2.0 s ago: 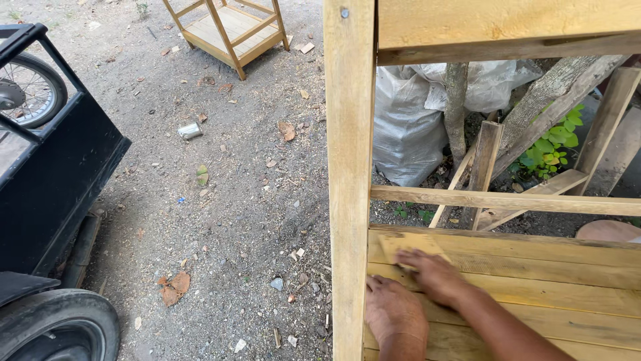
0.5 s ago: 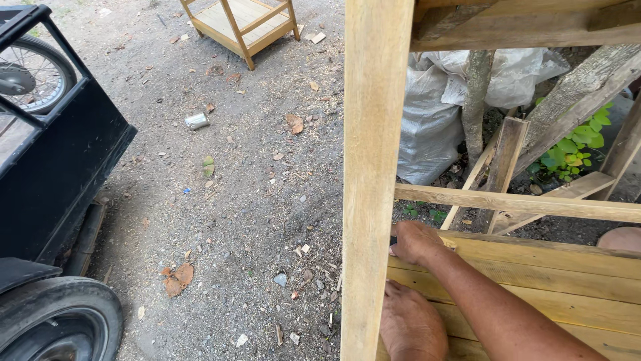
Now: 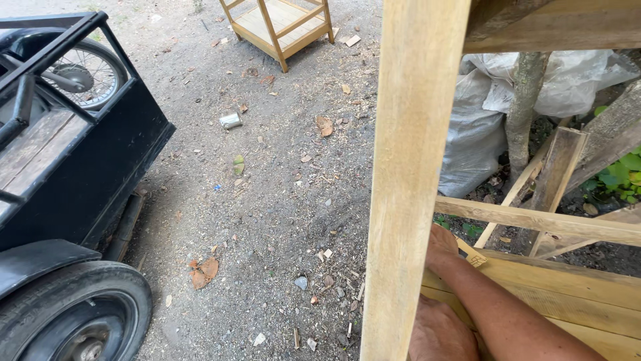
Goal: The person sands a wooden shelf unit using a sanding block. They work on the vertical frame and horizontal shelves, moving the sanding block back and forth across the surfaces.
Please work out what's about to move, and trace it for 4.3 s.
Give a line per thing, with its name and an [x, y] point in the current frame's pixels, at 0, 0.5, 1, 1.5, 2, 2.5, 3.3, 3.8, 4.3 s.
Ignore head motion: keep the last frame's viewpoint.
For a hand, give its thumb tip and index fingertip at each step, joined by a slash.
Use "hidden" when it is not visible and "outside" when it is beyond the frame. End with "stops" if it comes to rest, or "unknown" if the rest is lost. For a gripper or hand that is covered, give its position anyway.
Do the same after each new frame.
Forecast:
sanding block with yellow sandpaper: [467, 254] [458, 233] [462, 235] [417, 257] [581, 290] [589, 299] [551, 279] [569, 274] [619, 285]
left hand: [450, 320]/[417, 297] [449, 319]/[419, 298] [447, 319]/[419, 301] [442, 314]/[417, 295] [427, 310]/[401, 290] [419, 306]/[398, 291] [448, 309]/[433, 283] stops
right hand: [390, 238]/[404, 231] [392, 247]/[399, 228] [386, 244]/[395, 230] [393, 264]/[399, 254] [559, 302]/[552, 284] [560, 307]/[552, 286] [535, 287]/[523, 279] [531, 273]/[529, 269] [559, 271]/[555, 273]

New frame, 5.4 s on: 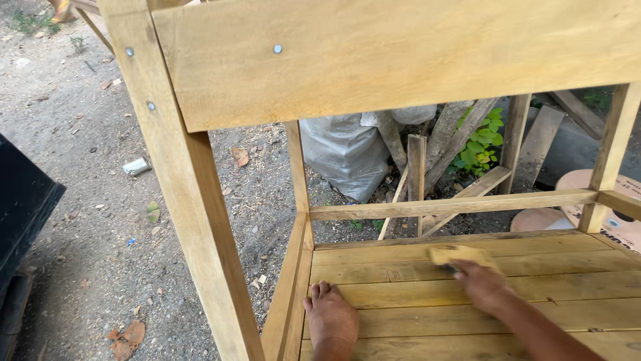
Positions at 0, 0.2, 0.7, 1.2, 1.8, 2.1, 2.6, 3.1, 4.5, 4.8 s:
sanding block with yellow sandpaper: [463, 259] [443, 263] [549, 274] [600, 269] [595, 259] [469, 262] [544, 251] [619, 253] [492, 265] [607, 262]
left hand: [341, 305]/[330, 287] [348, 309]/[333, 285] [383, 306]/[359, 282] [433, 309]/[402, 282] [449, 304]/[408, 277] [451, 303]/[417, 277] [447, 301]/[417, 276] [447, 302]/[416, 276] [443, 301]/[414, 277] [441, 301]/[412, 277]
right hand: [444, 268]/[442, 256] [421, 273]/[421, 264] [502, 270]/[502, 266] [554, 266]/[554, 263] [562, 261]/[558, 254] [463, 268]/[457, 261] [520, 260]/[514, 257] [565, 251]/[566, 247] [483, 277]/[474, 268] [569, 265]/[563, 260]

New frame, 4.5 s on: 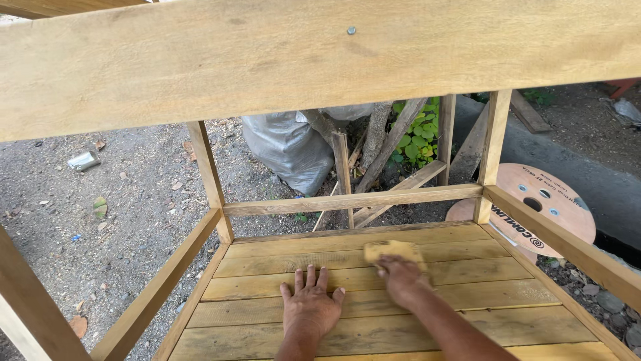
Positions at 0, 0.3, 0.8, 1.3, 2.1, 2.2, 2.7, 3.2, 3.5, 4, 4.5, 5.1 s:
sanding block with yellow sandpaper: [394, 255] [489, 250] [455, 254] [413, 262] [528, 263] [474, 259] [511, 262] [500, 258] [369, 267] [372, 266] [405, 266] [340, 268]
left hand: [338, 289]/[321, 267] [338, 289]/[321, 267] [337, 288]/[321, 267] [336, 288]/[321, 265] [338, 286]/[322, 264] [338, 287]/[323, 264] [336, 287]/[322, 265] [336, 286]/[322, 265] [336, 287]/[324, 264] [274, 299]/[262, 278] [250, 320]/[227, 298] [249, 318]/[232, 294]
right hand: [383, 266]/[381, 258] [457, 253]/[458, 248] [439, 263]/[436, 254] [408, 276]/[404, 265] [489, 262]/[491, 258] [446, 264]/[447, 255] [474, 265]/[475, 260] [469, 264]/[471, 260] [367, 285]/[367, 272] [351, 281]/[354, 271] [372, 276]/[376, 265] [315, 282]/[315, 270]

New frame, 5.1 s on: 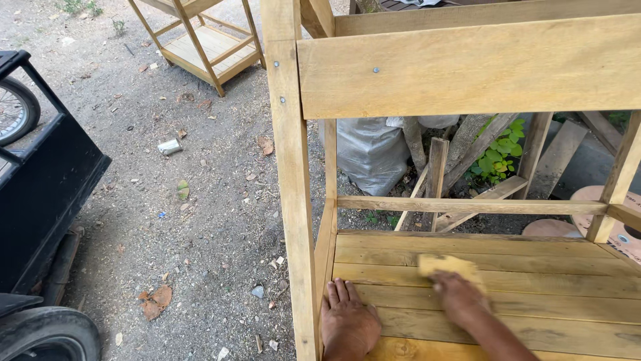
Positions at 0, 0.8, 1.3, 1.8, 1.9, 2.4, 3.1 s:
sanding block with yellow sandpaper: [450, 269] [365, 269] [355, 268] [350, 267] [353, 271] [354, 275] [372, 294]
left hand: [367, 303]/[344, 280] [361, 315]/[341, 286] [359, 312]/[336, 286] [360, 305]/[335, 285] [356, 301]/[330, 281] [344, 283]/[317, 274] [340, 280]/[334, 281]
right hand: [425, 279]/[419, 268] [361, 286]/[353, 270] [349, 289]/[336, 274] [335, 275]/[330, 271] [352, 297]/[335, 279] [335, 301]/[331, 279] [349, 318]/[342, 292]

